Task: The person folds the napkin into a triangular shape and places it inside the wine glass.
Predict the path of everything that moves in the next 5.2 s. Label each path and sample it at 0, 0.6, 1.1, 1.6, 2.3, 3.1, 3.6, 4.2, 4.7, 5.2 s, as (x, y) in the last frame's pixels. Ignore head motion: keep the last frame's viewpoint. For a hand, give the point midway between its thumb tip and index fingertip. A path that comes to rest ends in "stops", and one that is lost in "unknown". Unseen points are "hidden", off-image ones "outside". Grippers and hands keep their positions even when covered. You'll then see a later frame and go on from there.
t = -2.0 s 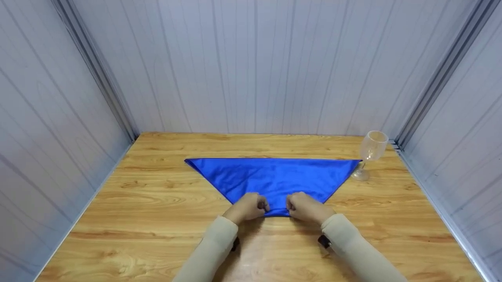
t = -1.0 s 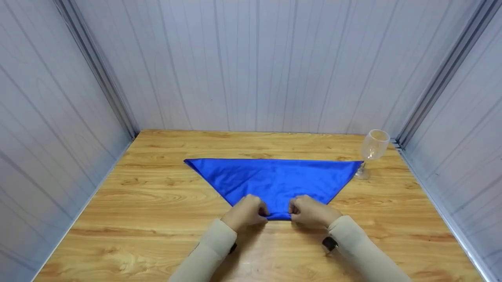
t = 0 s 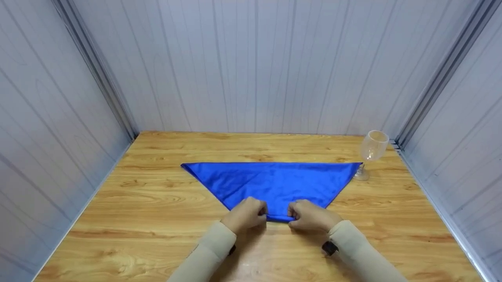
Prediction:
right hand: (287, 220) (287, 219) (287, 216) (288, 209) (292, 208) (291, 208) (289, 211) (291, 218) (290, 221) (290, 223)

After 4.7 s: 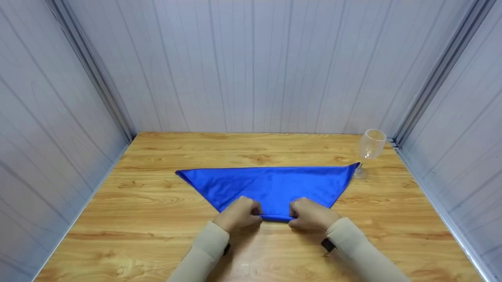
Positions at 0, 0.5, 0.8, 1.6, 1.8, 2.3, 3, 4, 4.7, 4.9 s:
right hand: (289, 221) (288, 222) (288, 221) (287, 216) (287, 213) (285, 210) (288, 212) (286, 216) (288, 221) (287, 222)

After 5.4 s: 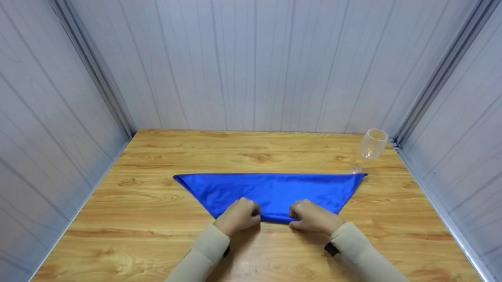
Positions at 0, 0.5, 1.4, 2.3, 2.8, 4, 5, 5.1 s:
right hand: (289, 221) (288, 219) (286, 210) (292, 209) (293, 208) (292, 216) stops

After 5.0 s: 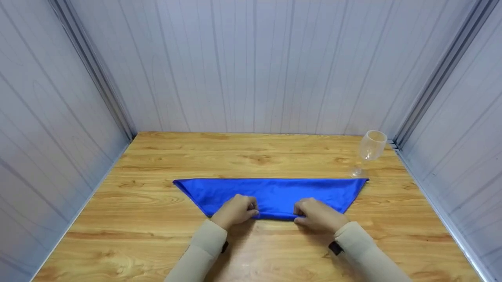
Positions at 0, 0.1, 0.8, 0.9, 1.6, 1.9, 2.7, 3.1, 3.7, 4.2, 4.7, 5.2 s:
right hand: (293, 218) (293, 218) (292, 212) (293, 211) (294, 208) (295, 208) (297, 208) (298, 207) (294, 213) (298, 219) stops

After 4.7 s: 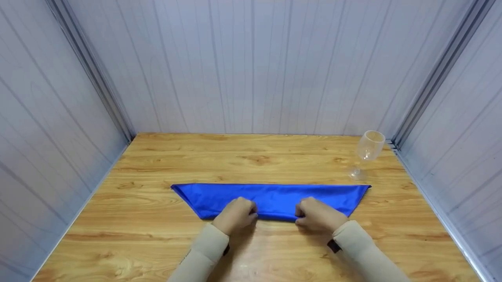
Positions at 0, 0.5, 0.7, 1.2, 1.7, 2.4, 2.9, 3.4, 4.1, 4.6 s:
right hand: (296, 220) (296, 218) (295, 218) (292, 208) (291, 205) (296, 206) (294, 205) (293, 206) (294, 211) (294, 214)

